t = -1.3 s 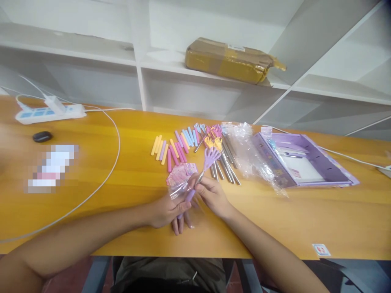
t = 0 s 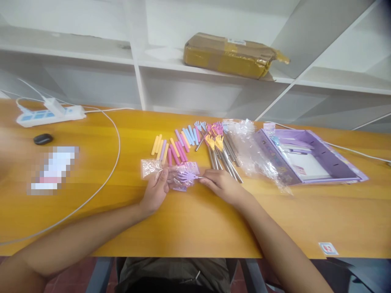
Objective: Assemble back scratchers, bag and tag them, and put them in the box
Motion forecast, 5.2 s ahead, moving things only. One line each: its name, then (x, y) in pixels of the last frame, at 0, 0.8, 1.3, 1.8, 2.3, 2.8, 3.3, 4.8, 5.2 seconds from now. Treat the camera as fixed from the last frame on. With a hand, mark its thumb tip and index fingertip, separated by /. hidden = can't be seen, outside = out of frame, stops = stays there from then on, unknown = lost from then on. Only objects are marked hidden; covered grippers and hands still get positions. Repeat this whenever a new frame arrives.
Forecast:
purple back scratcher: (208, 177) (203, 181) (193, 184) (177, 180) (164, 183) (157, 176) (155, 172) (163, 177) (167, 169)
clear plastic bag: (164, 173) (166, 174) (165, 176) (158, 173) (149, 176) (136, 173) (142, 164) (159, 174) (163, 164)
left hand: (168, 169)/(176, 171) (181, 177)/(185, 177) (188, 186)/(188, 180) (183, 181)/(181, 179) (191, 194)/(191, 190) (185, 180)/(181, 177) (191, 192)/(187, 190) (182, 201)/(191, 206) (181, 186)/(190, 191)
right hand: (200, 180)/(205, 188) (196, 182)/(193, 167) (190, 189)/(191, 163) (189, 188)/(188, 164) (187, 194)/(185, 170) (199, 183)/(198, 184) (191, 192)/(189, 188) (194, 201)/(184, 199) (197, 200)/(184, 198)

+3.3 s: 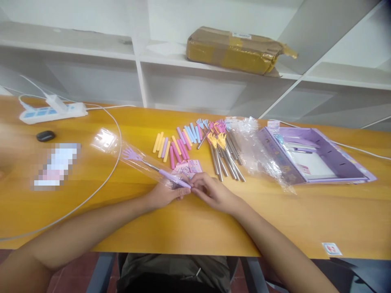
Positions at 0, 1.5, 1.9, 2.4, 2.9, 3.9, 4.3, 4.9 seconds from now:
purple back scratcher: (156, 169) (164, 174) (168, 167) (171, 164) (169, 165) (166, 170) (168, 174) (169, 174)
clear plastic bag: (144, 161) (161, 171) (164, 161) (168, 159) (164, 159) (158, 163) (161, 166) (163, 168)
left hand: (193, 189)/(189, 187) (183, 198)/(193, 204) (182, 184)/(192, 189) (188, 189)/(190, 188) (189, 195)/(186, 197) (194, 195)/(189, 207) (195, 199)/(186, 211) (197, 205)/(186, 216)
right hand: (193, 190)/(191, 186) (196, 199)/(185, 196) (198, 198)/(186, 196) (194, 197)/(186, 197) (191, 193)/(189, 193) (190, 188)/(197, 186) (190, 192)/(190, 209) (193, 193)/(196, 211)

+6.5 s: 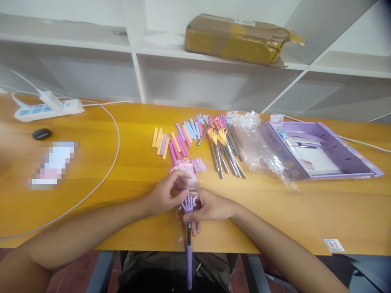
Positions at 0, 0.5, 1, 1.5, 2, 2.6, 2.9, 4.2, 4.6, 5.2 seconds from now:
pink paper tag: (199, 165) (199, 165) (199, 165) (197, 165) (200, 165) (205, 164) (199, 166) (191, 176) (189, 177) (189, 181)
left hand: (187, 189)/(188, 178) (188, 190)/(192, 186) (189, 191)/(193, 180) (189, 192)/(200, 176) (189, 191)/(198, 173) stops
right hand: (184, 222)/(185, 214) (201, 179)/(207, 184) (196, 187)/(193, 186) (199, 170)/(201, 173) (199, 169)/(197, 157) (199, 167)/(206, 167) (204, 163)/(197, 164) (198, 177)/(190, 168) (197, 177)/(195, 174) (197, 179)/(196, 179)

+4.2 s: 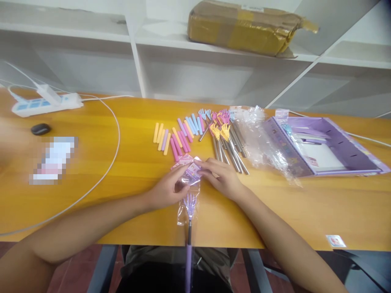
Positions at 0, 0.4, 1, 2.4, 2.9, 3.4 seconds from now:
pink paper tag: (193, 172) (191, 173) (190, 177) (192, 186) stops
right hand: (200, 172)/(192, 163) (199, 173)/(197, 170) (199, 175)/(197, 175) (199, 179)/(194, 183) (199, 177)/(194, 174) (197, 179)/(193, 162)

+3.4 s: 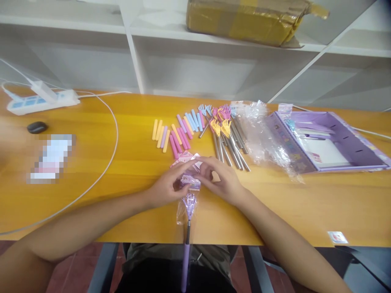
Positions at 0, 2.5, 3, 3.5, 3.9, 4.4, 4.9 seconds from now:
purple back scratcher: (188, 237) (196, 210) hidden hidden hidden hidden hidden
clear plastic bag: (187, 222) (196, 199) hidden hidden hidden hidden hidden
pink paper tag: (191, 182) (198, 165) hidden hidden hidden hidden hidden
right hand: (197, 176)/(192, 160) (190, 207)/(193, 206) unknown

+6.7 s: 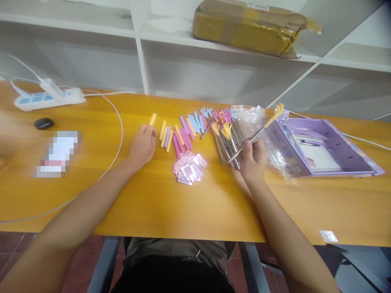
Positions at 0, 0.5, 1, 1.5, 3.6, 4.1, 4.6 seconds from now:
yellow handle grip: (152, 123) (197, 180) (192, 172) (190, 168) (180, 165) stops
metal rod with yellow claw: (255, 136) (229, 161) (233, 157) (233, 158) (212, 157) (208, 163) (208, 162)
left hand: (151, 137)/(156, 137) (185, 185)/(203, 177) (180, 177)/(200, 170) (181, 174)/(198, 163) (186, 168)/(191, 162) stops
right hand: (246, 140)/(245, 149) (222, 157)/(219, 164) (228, 153)/(218, 160) (227, 156)/(216, 160) (229, 148)/(229, 148) (218, 157)/(219, 161) (217, 163)/(221, 161)

